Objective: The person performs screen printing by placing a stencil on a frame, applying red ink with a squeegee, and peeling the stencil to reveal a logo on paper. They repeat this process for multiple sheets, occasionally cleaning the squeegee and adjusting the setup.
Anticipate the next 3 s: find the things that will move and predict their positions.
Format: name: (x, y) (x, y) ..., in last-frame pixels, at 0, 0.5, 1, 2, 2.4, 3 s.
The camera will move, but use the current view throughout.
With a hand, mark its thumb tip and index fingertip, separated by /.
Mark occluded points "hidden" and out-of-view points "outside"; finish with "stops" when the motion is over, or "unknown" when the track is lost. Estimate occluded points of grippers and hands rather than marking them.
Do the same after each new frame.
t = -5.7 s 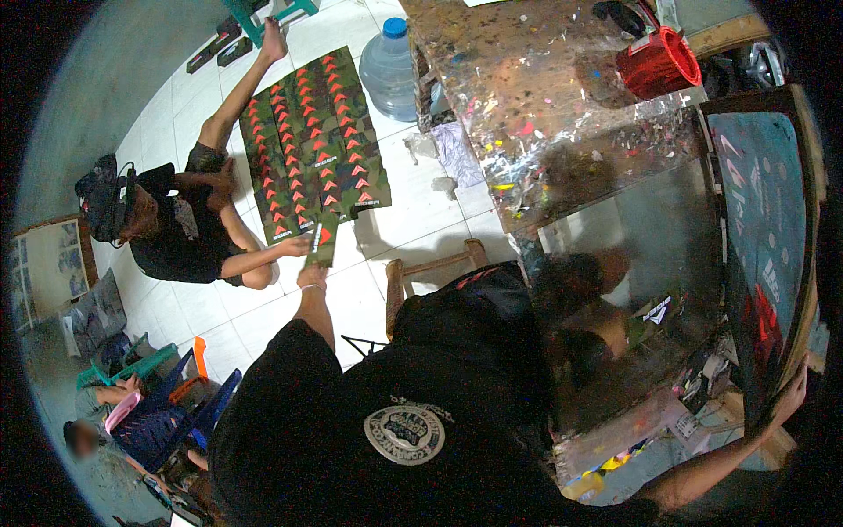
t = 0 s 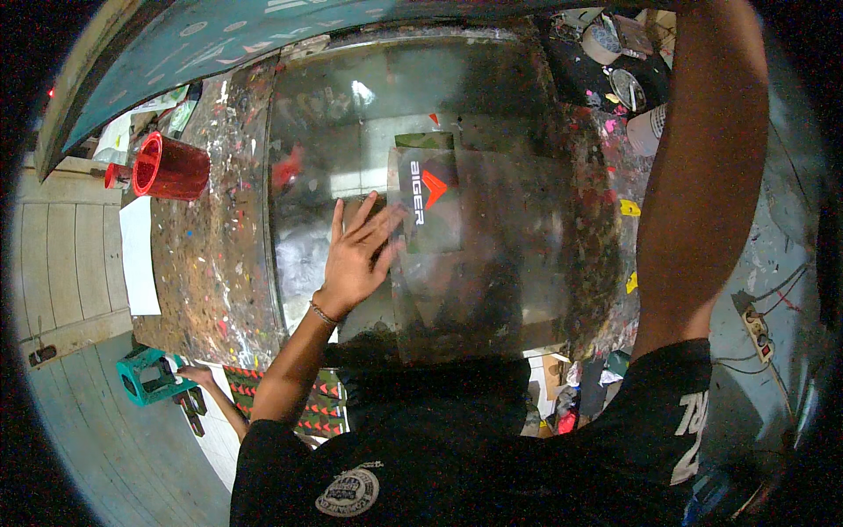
small wooden squeegee: hidden hidden hidden (436, 204) (434, 164) (432, 222)
clear plastic sheet with red logo mark: (479, 250) (480, 252) (477, 249) (584, 269) stops
left hand: (396, 243)/(400, 212) (374, 245)/(405, 227) (443, 269)/(430, 247) (383, 295)/(371, 272) (384, 295)/(373, 274) (378, 293)/(371, 279)

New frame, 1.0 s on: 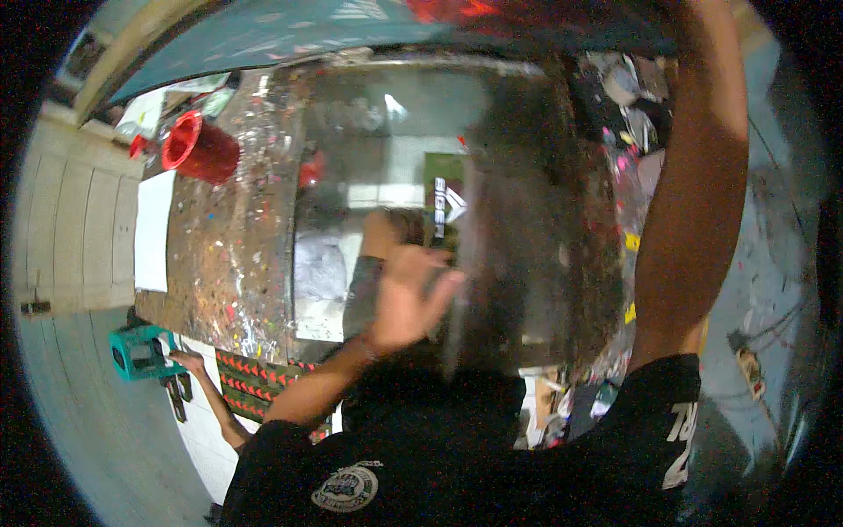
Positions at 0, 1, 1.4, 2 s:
small wooden squeegee: hidden (455, 218) (456, 181) (449, 234)
clear plastic sheet with red logo mark: (490, 261) (589, 261) stops
left hand: (454, 280)/(444, 258) (395, 298)/(387, 275) (396, 299)/(388, 277) (390, 297)/(385, 282)

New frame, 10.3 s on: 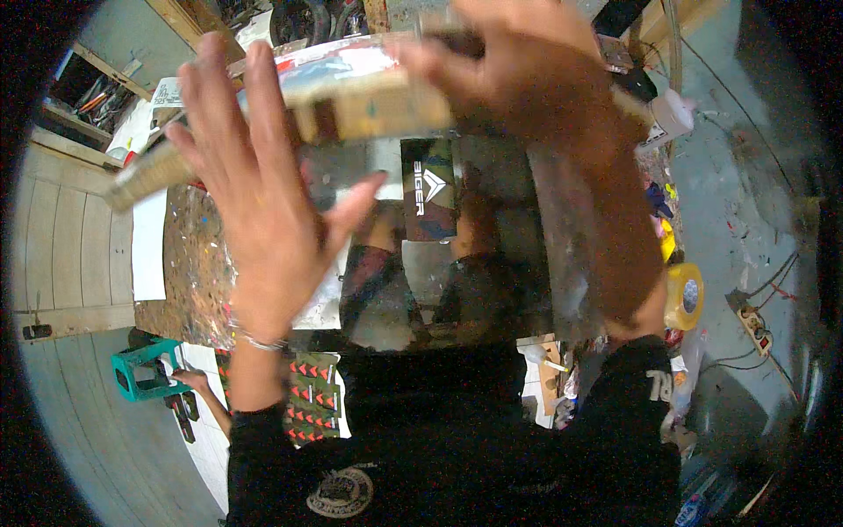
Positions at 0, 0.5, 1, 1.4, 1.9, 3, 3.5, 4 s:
wooden screen printing frame: (356, 86) (365, 161) (363, 158) (368, 159) (360, 153) (324, 22) (329, 17) (344, 14)
small wooden squeegee: (450, 40) (431, 211) (424, 176) (421, 151) (435, 230) hidden hidden hidden
clear plastic sheet with red logo mark: (574, 257) (574, 257) (574, 257) (574, 257) (574, 257) (520, 226) hidden hidden
left hand: (395, 200)/(327, 75) (384, 280)/(371, 255) (385, 280)/(372, 260) (382, 284)/(377, 260) (380, 270)/(372, 230) (506, 281)/(503, 250) (428, 247)/(428, 222) (430, 241)/(430, 219)
right hand: (404, 40)/(473, 41) (448, 226)/(443, 203) (448, 178)/(434, 166) (443, 151)/(430, 142) (442, 237)/(447, 215) outside outside outside

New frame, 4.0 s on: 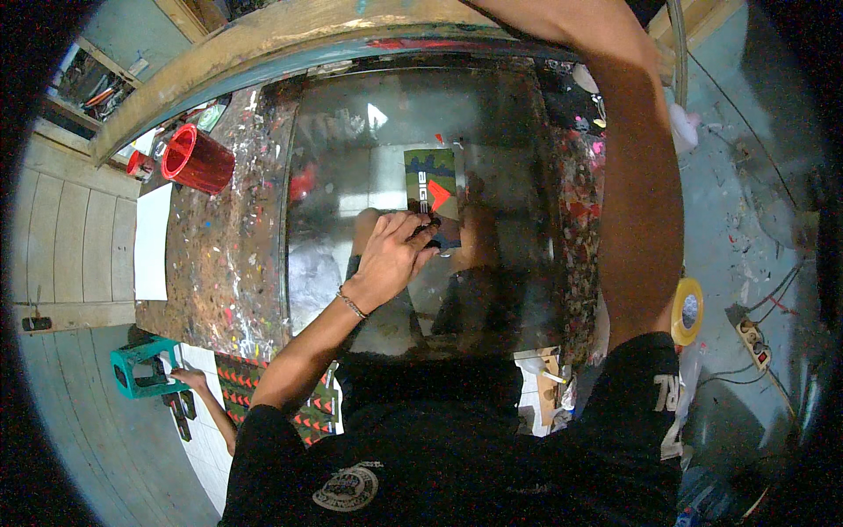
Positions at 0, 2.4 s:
wooden screen printing frame: (356, 33) outside
camouflage fabric piece with logo: (432, 196) (320, 427)
left hand: (433, 253)/(434, 231) (326, 437)/(345, 448)

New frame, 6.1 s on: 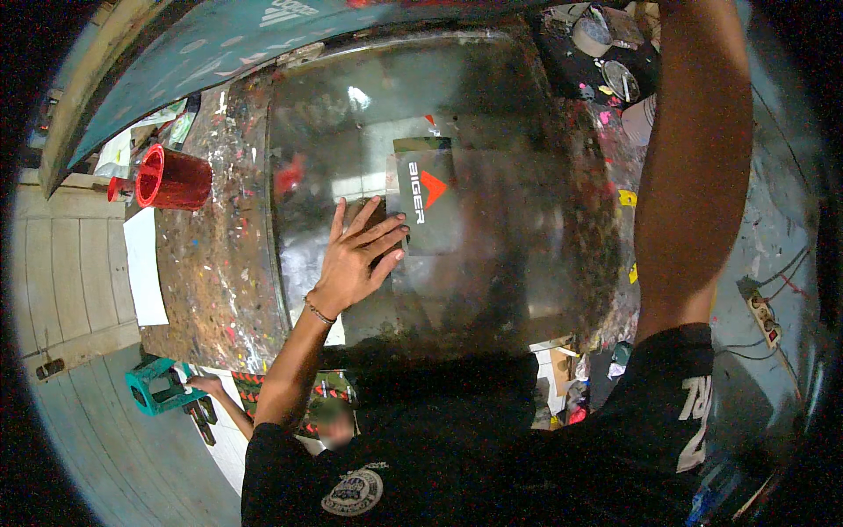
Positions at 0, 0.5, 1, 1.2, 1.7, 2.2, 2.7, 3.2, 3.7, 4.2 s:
wooden screen printing frame: hidden hidden (231, 44) (270, 27) (202, 92) (351, 164) (361, 165) (363, 160) (359, 167) (309, 166)
small wooden squeegee: hidden hidden hidden hidden hidden (432, 238) (449, 232) (433, 133) (430, 236) (451, 159)
clear plastic sheet with red logo mark: (479, 250) (480, 248) (487, 228) (535, 209) (595, 276) (589, 259) stops
left hand: (399, 253)/(404, 233) (397, 250)/(404, 230) (491, 288)/(487, 250) (598, 297)/(593, 256) (572, 277)/(554, 188) (383, 288)/(366, 266) (387, 292)/(370, 273) (380, 288)/(371, 275) (381, 289)/(371, 272) (338, 242)/(292, 193)

